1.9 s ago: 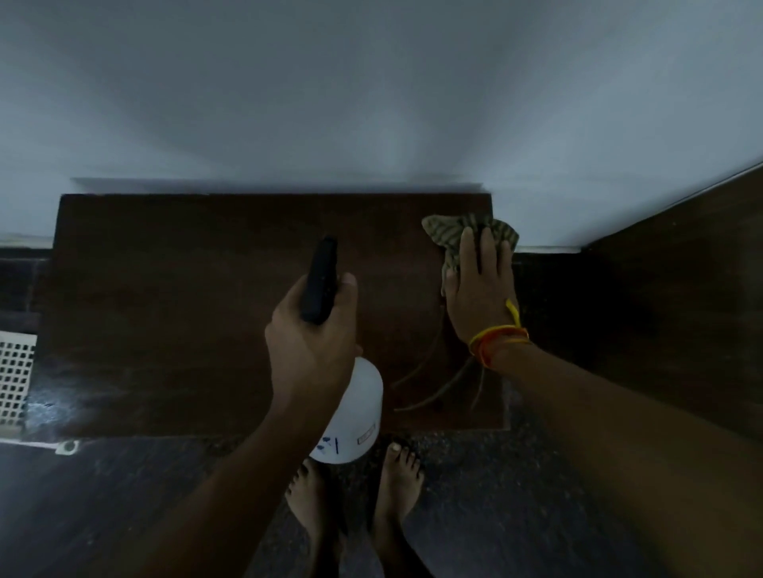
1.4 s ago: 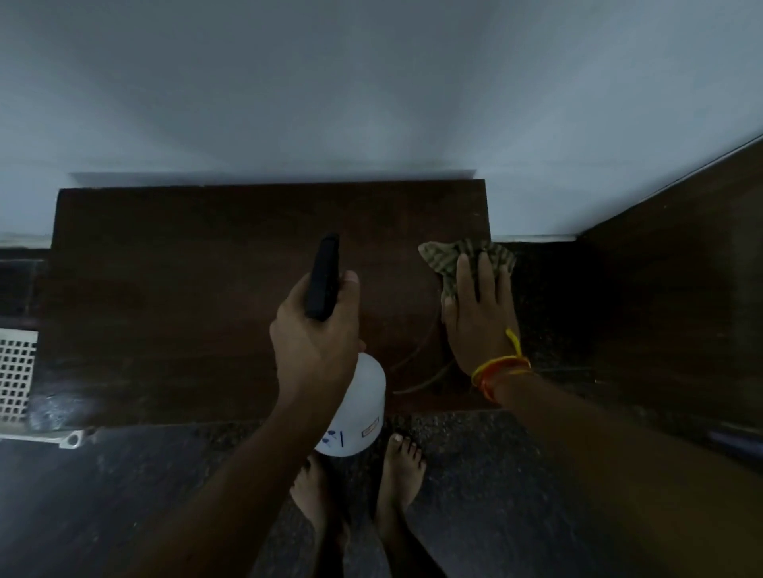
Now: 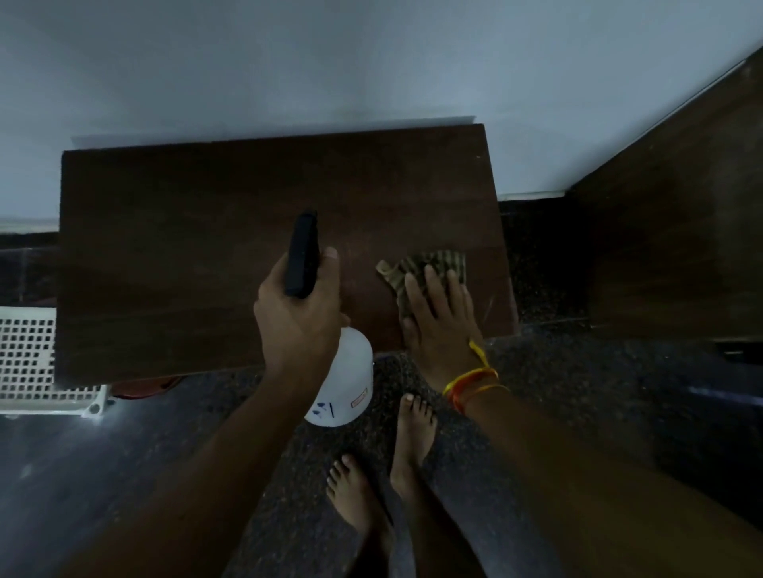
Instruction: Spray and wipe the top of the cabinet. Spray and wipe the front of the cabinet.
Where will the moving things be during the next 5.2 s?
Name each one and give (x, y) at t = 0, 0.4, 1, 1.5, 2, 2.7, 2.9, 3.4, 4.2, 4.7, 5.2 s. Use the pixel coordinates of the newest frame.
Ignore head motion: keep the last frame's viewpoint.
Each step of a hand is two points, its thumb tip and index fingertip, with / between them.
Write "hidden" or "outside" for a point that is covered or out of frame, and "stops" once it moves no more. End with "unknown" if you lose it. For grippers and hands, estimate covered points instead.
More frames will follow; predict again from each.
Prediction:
white spray bottle with black nozzle: (347, 369) (308, 407) (304, 445) (340, 447) (397, 426) (439, 380) (439, 389) (409, 433) outside (303, 574) (280, 479)
green striped cloth: (423, 274) (431, 265) (383, 298) (467, 280) (489, 279) (479, 193) (474, 159) (484, 236) (382, 312) (380, 320) (351, 350)
left hand: (327, 246)/(332, 260) (293, 279)/(300, 294) (296, 316)/(305, 336) (328, 322)/(332, 329) (382, 302)/(391, 321) (420, 271)/(423, 282) (424, 286)/(422, 303) (389, 320)/(398, 334) (215, 527)/(220, 562) (285, 480)/(290, 487) (249, 438)/(254, 431)
right hand: (409, 319)/(411, 278) (409, 302)/(421, 264) (379, 341)/(376, 300) (457, 313)/(469, 271) (482, 310)/(499, 272) (472, 226)/(482, 185) (468, 188)/(477, 148) (478, 277)/(490, 239) (365, 343)/(369, 301) (363, 347)/(370, 308) (349, 365)/(352, 340)

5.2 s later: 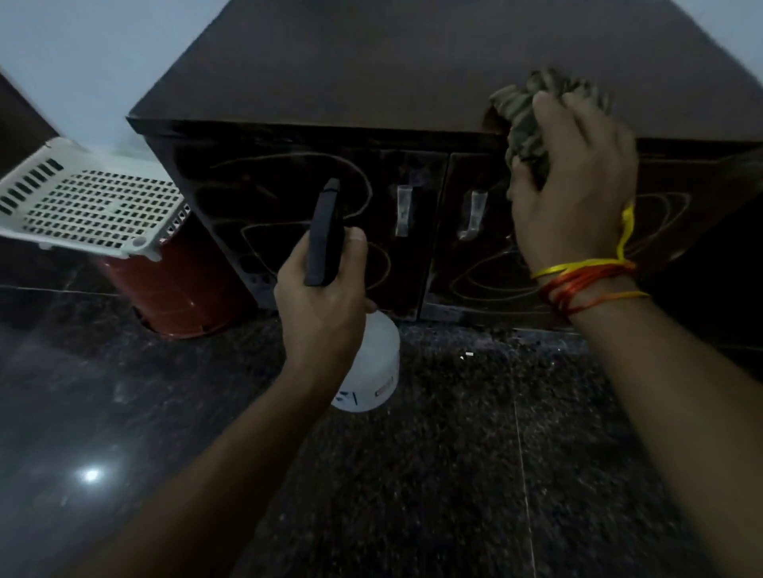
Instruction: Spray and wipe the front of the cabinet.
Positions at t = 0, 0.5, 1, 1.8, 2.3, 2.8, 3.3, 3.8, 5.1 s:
white spray bottle with black nozzle: (372, 352) (315, 428) (319, 441) (294, 445) (208, 443) (212, 488) (222, 498) (281, 494) (241, 418)
green striped cloth: (542, 113) (487, 219) (466, 264) (466, 295) (398, 306) (388, 307) (397, 315) (432, 319) (387, 154)
left hand: (353, 233)/(358, 241) (315, 303)/(318, 331) (359, 316)/(353, 344) (320, 316)/(320, 342) (198, 323)/(205, 355) (224, 376)/(226, 395) (241, 382)/(240, 404) (325, 381)/(313, 409) (251, 294)/(246, 304)
right hand: (528, 156)/(549, 92) (478, 247)/(513, 195) (461, 278)/(502, 240) (461, 302)/(503, 266) (394, 309)/(425, 272) (383, 308)/(415, 271) (393, 313)/(425, 277) (433, 319)/(466, 286) (352, 198)/(390, 139)

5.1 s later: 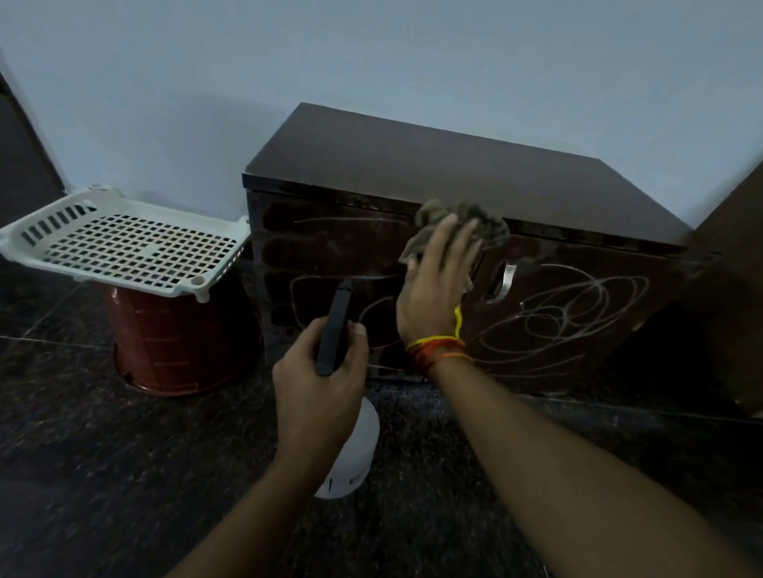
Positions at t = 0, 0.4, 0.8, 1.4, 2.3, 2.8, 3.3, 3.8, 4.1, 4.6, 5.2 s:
white spray bottle with black nozzle: (356, 439) (355, 405) (341, 373) (294, 368) (250, 375) (246, 392) (245, 396) (249, 408) (241, 411) (234, 419) (220, 422)
green striped cloth: (451, 229) (453, 236) (448, 229) (356, 205) (298, 189) (280, 216) (276, 244) (275, 270) (269, 244) (270, 282) (259, 338)
left hand: (363, 324)/(373, 328) (358, 308)/(369, 313) (345, 280)/(351, 290) (297, 274)/(298, 292) (249, 271)/(253, 290) (247, 288)/(251, 303) (245, 298)/(246, 310) (247, 311)/(246, 326) (235, 313)/(236, 327) (228, 324)/(230, 337) (215, 328)/(217, 339)
right hand: (414, 259)/(455, 218) (426, 261)/(455, 222) (412, 255)/(447, 213) (341, 246)/(336, 199) (306, 235)/(277, 193) (286, 263)/(261, 231) (283, 289)/(260, 260) (286, 308)/(263, 284) (274, 283)/(255, 252) (278, 318)/(256, 292) (281, 362)/(248, 346)

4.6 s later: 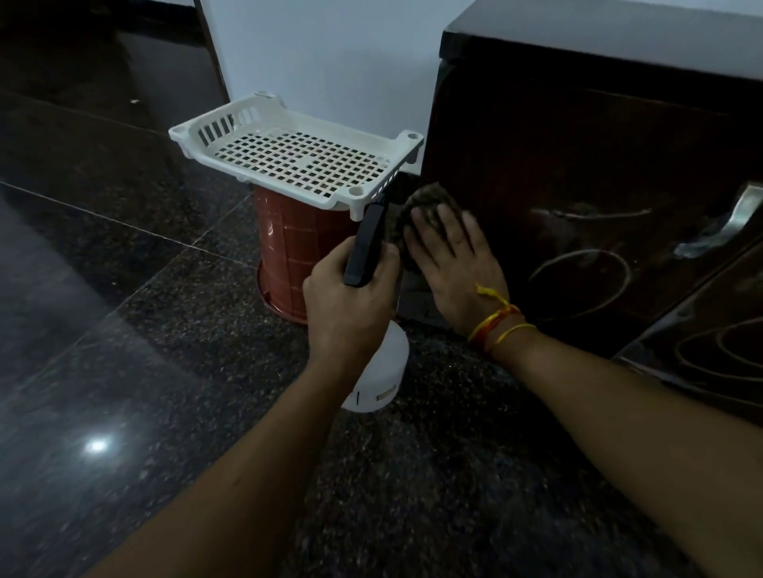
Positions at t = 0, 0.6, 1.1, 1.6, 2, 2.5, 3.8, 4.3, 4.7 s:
white spray bottle with black nozzle: (383, 361) (367, 360) (366, 360) (388, 363) (415, 365) (437, 368) (488, 367) (482, 367) (462, 364)
green striped cloth: (428, 211) (396, 280) (405, 295) (435, 315) (477, 316) (473, 290) (578, 243) (608, 197) (658, 154)
left hand: (391, 242)/(388, 260) (376, 245)/(374, 260) (375, 243)/(373, 259) (401, 245)/(394, 265) (432, 248)/(424, 268) (458, 253)/(455, 267) (506, 251)/(512, 270) (494, 252)/(503, 267) (475, 249)/(476, 266)
right hand: (429, 258)/(410, 220) (416, 311)/(384, 286) (424, 327)/(391, 302) (454, 338)/(421, 314) (500, 336)/(472, 315) (497, 315)/(470, 286) (554, 275)/(588, 229) (570, 232)/(622, 176) (607, 198)/(686, 130)

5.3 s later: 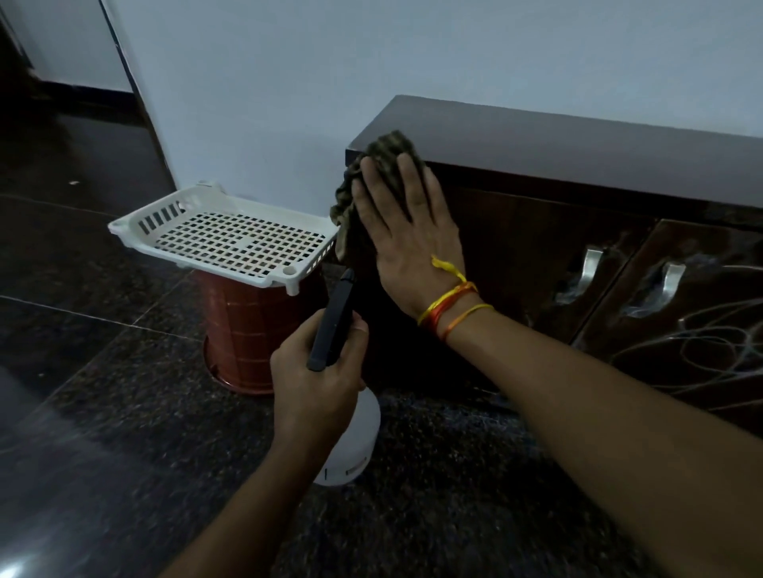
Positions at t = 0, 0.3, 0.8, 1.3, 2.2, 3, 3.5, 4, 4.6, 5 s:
white spray bottle with black nozzle: (355, 429) (355, 429) (356, 429) (421, 429) (439, 431) (455, 426) (459, 428) (453, 437) (453, 443) (447, 441)
green striped cloth: (374, 173) (343, 171) (455, 258) (505, 266) (556, 282) (568, 303) (559, 267) (548, 288) (526, 337) (518, 365)
left hand: (359, 318)/(360, 330) (354, 315)/(355, 330) (357, 308)/(357, 326) (426, 317)/(430, 331) (448, 329)/(449, 323) (459, 326)/(461, 325) (467, 329)/(466, 327) (457, 338)/(464, 340) (457, 344)/(466, 355) (450, 342)/(458, 353)
right hand: (386, 221)/(360, 170) (363, 206)/(331, 161) (459, 293)/(452, 243) (503, 304)/(515, 255) (555, 302)/(596, 264) (563, 330)/(610, 283) (564, 289)/(576, 243) (534, 299)/(568, 265) (510, 350)/(544, 324) (516, 351)/(546, 336)

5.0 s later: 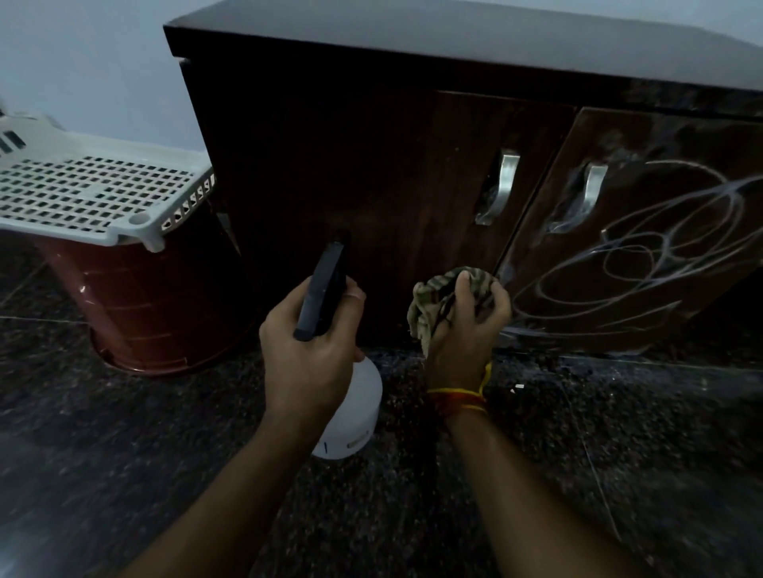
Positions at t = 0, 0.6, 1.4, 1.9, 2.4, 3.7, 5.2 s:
white spray bottle with black nozzle: (355, 399) (356, 399) (341, 401) (342, 400) (353, 397) (369, 401) (567, 417)
green striped cloth: (446, 301) (434, 311) (392, 326) (382, 322) (398, 329) (427, 314) (650, 223)
left hand: (352, 285)/(361, 296) (352, 289)/(359, 299) (336, 291)/(344, 292) (337, 293)/(343, 291) (346, 287)/(352, 286) (367, 287)/(376, 289) (567, 277)/(590, 269)
right hand: (442, 287)/(473, 266) (447, 322)/(453, 300) (425, 309)/(408, 301) (409, 305)/(401, 298) (427, 319)/(426, 310) (451, 309)/(444, 300) (671, 266)/(666, 209)

